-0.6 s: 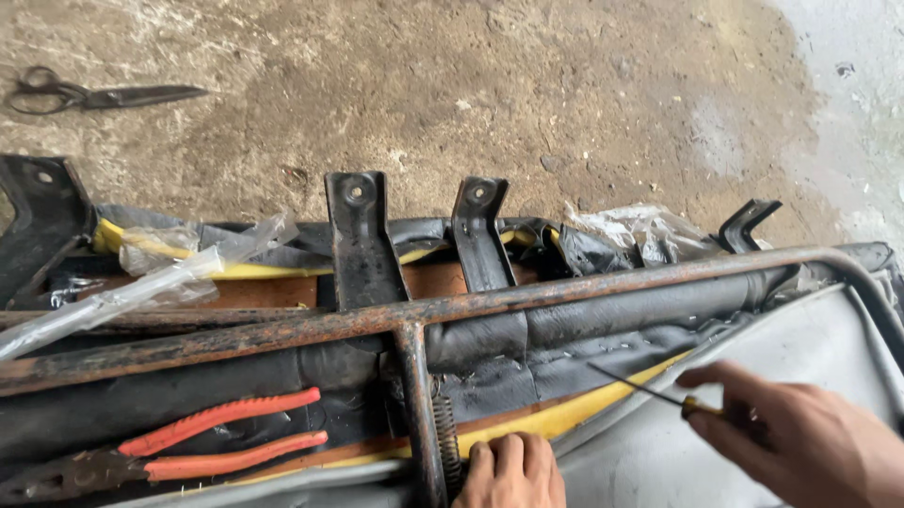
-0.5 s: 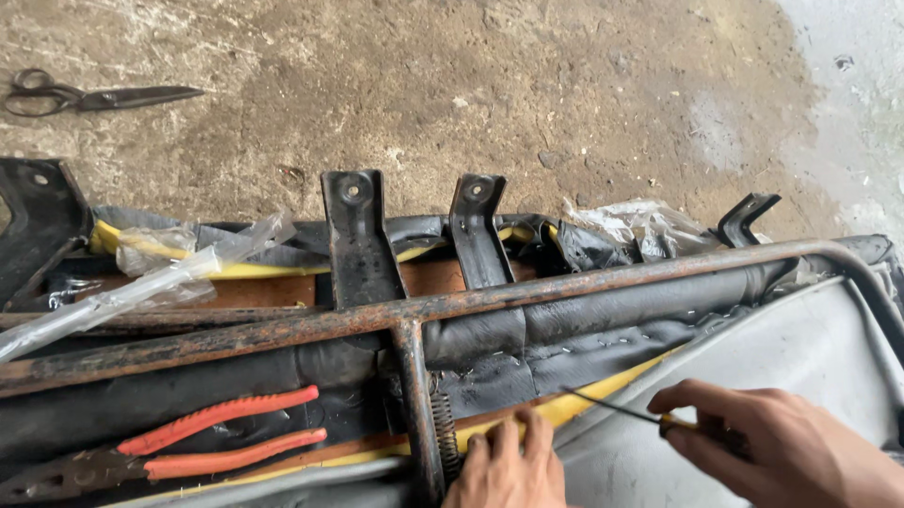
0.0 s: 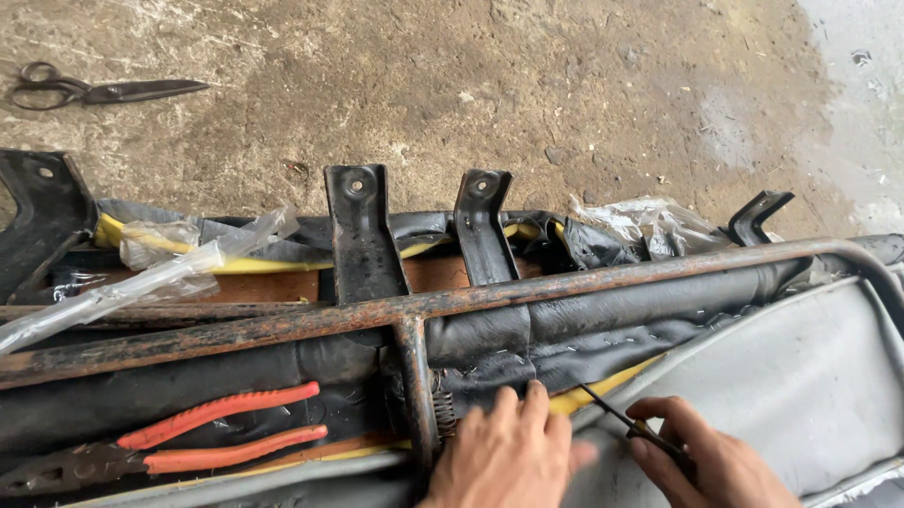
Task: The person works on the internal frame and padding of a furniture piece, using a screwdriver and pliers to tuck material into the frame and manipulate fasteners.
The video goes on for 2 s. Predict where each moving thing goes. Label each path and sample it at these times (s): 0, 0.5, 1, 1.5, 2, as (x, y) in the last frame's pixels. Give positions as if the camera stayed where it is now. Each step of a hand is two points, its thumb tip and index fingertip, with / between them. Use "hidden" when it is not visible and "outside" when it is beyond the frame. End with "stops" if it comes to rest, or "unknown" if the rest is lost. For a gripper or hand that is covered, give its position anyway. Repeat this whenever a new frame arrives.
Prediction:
screwdriver with black and yellow handle: (638, 429) (660, 332) (597, 257) (553, 245) (552, 256)
left hand: (579, 458)/(538, 424) (557, 425)/(533, 396) (568, 464)/(546, 390) stops
right hand: (637, 445)/(642, 410) (702, 278)/(688, 267) (641, 179)/(604, 216) (560, 155)/(542, 195) (539, 169)/(528, 197)

